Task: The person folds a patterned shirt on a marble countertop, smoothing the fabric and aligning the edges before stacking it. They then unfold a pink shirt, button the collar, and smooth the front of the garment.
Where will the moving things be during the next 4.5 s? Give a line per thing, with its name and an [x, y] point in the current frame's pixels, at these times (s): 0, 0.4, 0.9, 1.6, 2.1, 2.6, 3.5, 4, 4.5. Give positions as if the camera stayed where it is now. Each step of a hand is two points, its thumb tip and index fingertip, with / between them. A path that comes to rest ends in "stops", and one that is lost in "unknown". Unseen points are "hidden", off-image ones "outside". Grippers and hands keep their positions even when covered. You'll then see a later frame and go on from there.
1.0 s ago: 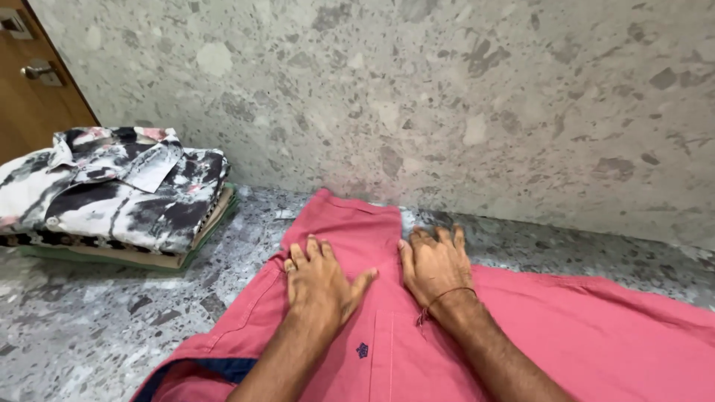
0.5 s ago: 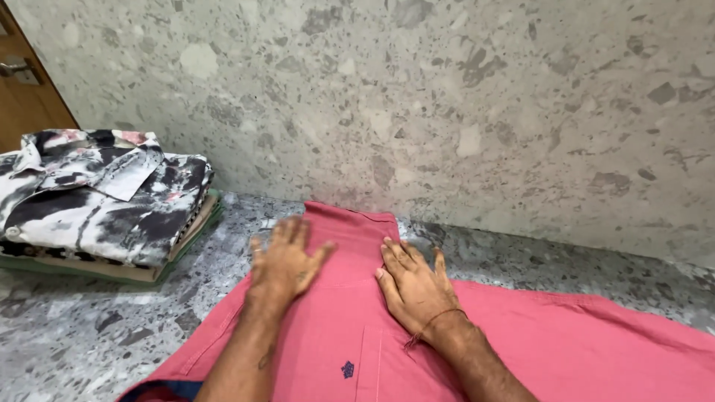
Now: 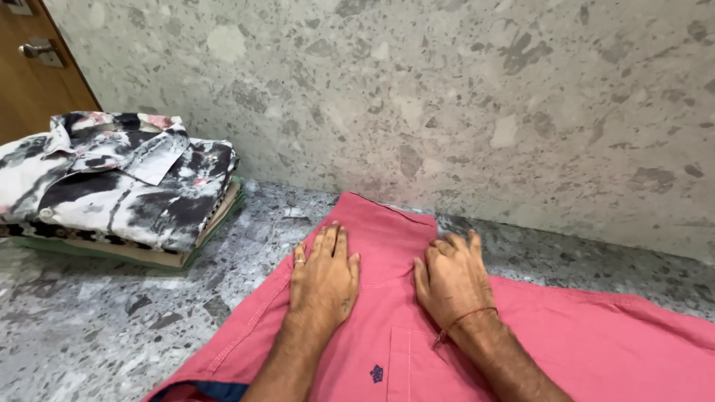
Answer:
pink button-up shirt: [430, 363] [422, 369] [426, 356] [431, 361] [467, 366] [477, 340] [491, 349] [480, 332] [478, 328]
left hand: [356, 255]/[338, 226] [355, 266]/[308, 230] [326, 240]/[293, 214] [359, 261]/[327, 207] [414, 302]/[388, 246] [414, 254]/[394, 211] [504, 307]/[482, 255] [645, 353]/[625, 306] [647, 355]/[626, 307]
right hand: [412, 260]/[423, 254] [397, 266]/[408, 234] [352, 244]/[347, 214] [357, 237]/[350, 209] [644, 356]/[657, 305] [626, 305]/[642, 262] [691, 289]/outside [691, 285]/outside [700, 265]/outside

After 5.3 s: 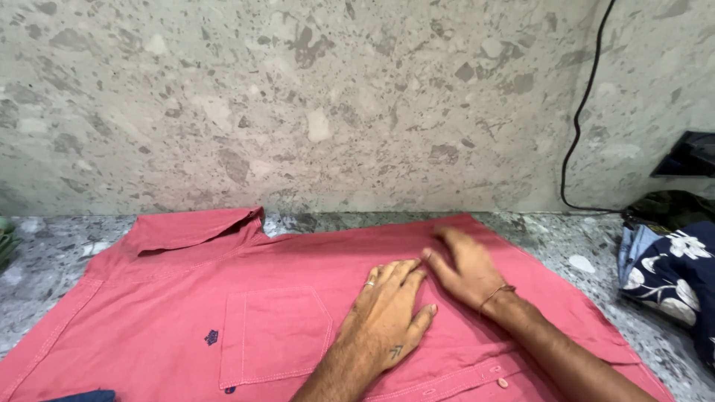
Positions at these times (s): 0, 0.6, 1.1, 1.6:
pink button-up shirt: [318, 329] [340, 348] [325, 354] [338, 330]
left hand: [433, 308]/[418, 269] [348, 257]/[354, 241] [309, 278]/[296, 246] [312, 281]/[298, 242]
right hand: [442, 242]/[446, 226] [395, 283]/[401, 247] [324, 296]/[324, 259] [468, 256]/[475, 230]

